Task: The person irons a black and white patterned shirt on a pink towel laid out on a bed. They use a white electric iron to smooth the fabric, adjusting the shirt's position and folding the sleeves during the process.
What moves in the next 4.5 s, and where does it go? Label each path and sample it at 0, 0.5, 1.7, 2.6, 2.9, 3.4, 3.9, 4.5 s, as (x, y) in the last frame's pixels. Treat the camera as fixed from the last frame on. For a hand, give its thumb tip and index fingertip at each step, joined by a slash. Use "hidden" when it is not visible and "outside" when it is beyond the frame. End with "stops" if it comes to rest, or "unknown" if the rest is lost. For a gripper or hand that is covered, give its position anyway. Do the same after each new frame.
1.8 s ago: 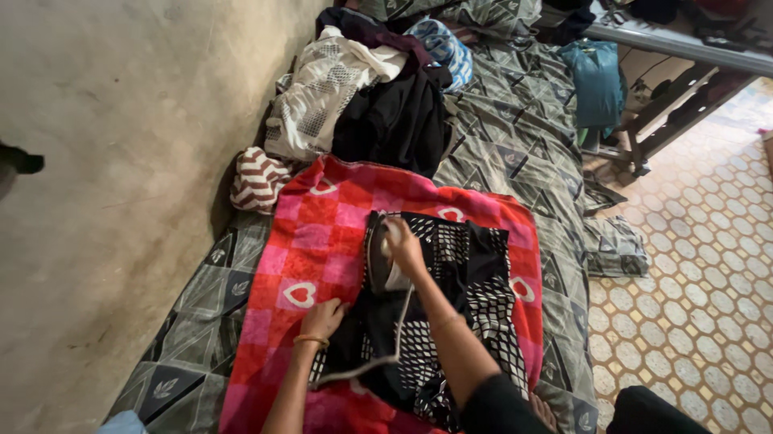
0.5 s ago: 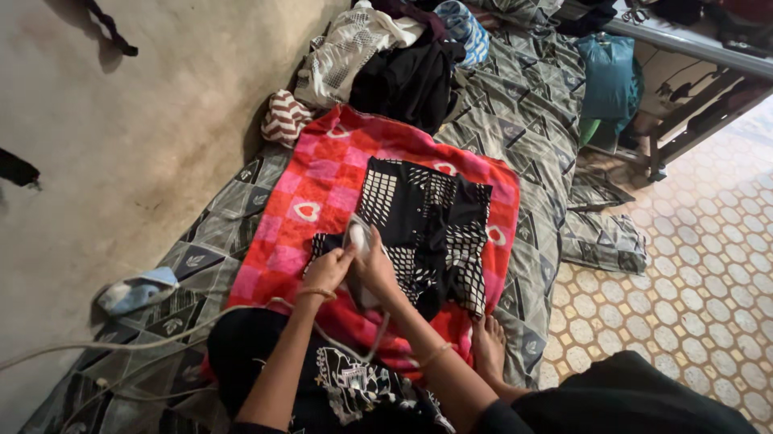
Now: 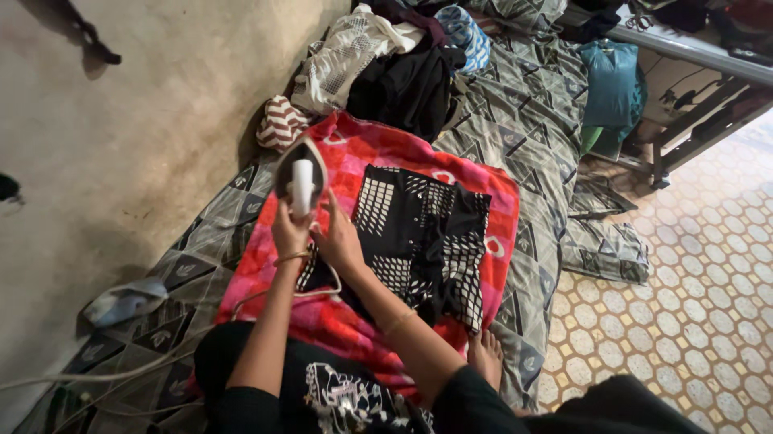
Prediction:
white electric iron: (301, 181) (278, 186) (285, 187) stops
black and white patterned shirt: (413, 245) (401, 250) (429, 138) (404, 229) (394, 246) (386, 258) (416, 205) (415, 195)
left hand: (314, 213)/(292, 199) (293, 212)/(275, 202) (365, 102)/(359, 82) (386, 246)/(379, 249) (373, 276)/(368, 263) (358, 188)/(350, 172) (381, 160)/(374, 137) (373, 256)/(364, 237)
right hand: (318, 229)/(334, 190) (415, 204)/(419, 196) (511, 109)/(505, 95) (438, 269)/(424, 268) (406, 312)/(394, 321) (419, 195)/(430, 186) (466, 153)/(477, 143) (421, 269)/(421, 260)

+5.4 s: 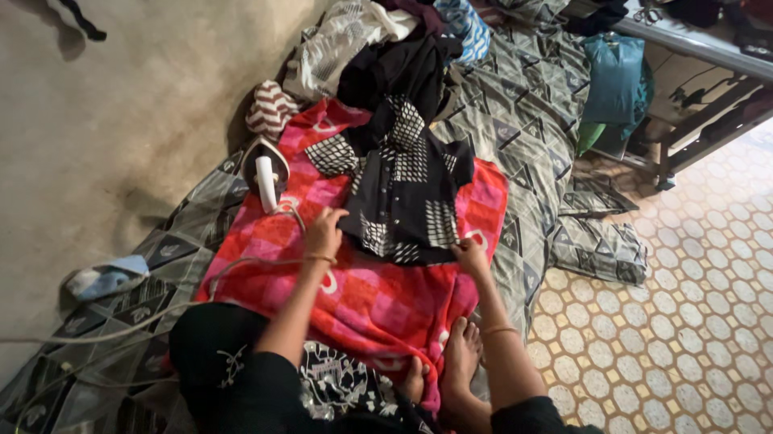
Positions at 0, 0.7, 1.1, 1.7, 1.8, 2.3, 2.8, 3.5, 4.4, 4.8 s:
left hand: (339, 229)/(344, 216) (388, 262)/(382, 255) (389, 256)/(385, 251) (388, 251)/(386, 246) (386, 252)/(384, 248) (385, 251)/(384, 246) (385, 257)/(386, 258) (386, 264)/(385, 256) (382, 266)/(381, 266) (381, 274)/(380, 271)
right hand: (449, 242)/(457, 241) (401, 263)/(416, 258) (409, 258)/(413, 258) (395, 262)/(396, 261) (397, 259)/(397, 257) (397, 262)/(396, 257) (398, 261)/(398, 256) (394, 253)/(399, 256) stops

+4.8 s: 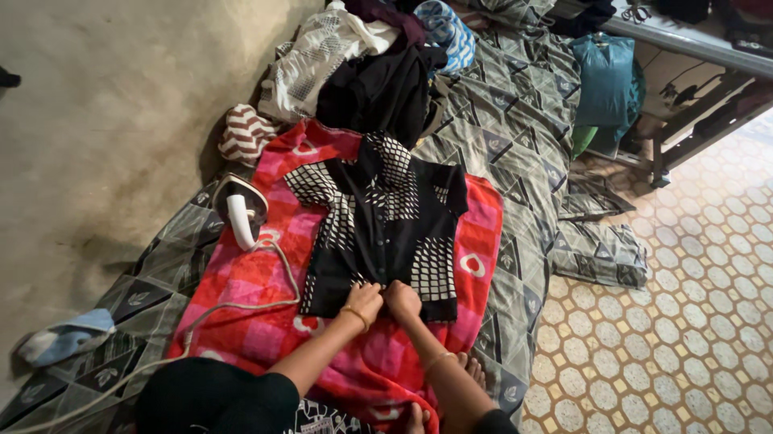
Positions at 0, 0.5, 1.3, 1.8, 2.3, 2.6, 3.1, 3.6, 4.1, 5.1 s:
black and white patterned shirt: (384, 231) (384, 233) (380, 230) (382, 232) (382, 229) (380, 231) (383, 231) (380, 231) (388, 232) (386, 273)
left hand: (375, 309)/(375, 306) (385, 268)/(374, 264) (380, 262)/(375, 263) (369, 256)/(365, 258) (383, 264)/(372, 259) (372, 267)/(369, 264) (373, 268)/(375, 263) (374, 272)/(379, 269) (366, 277)/(363, 269) (353, 260)/(343, 259)
right hand: (386, 289)/(392, 294) (399, 266)/(400, 264) (391, 269)/(393, 267) (380, 259)/(385, 260) (384, 271)/(381, 267) (384, 266)/(384, 264) (383, 264)/(386, 266) (383, 268)/(396, 267) (393, 268)/(399, 267) (410, 247)/(418, 246)

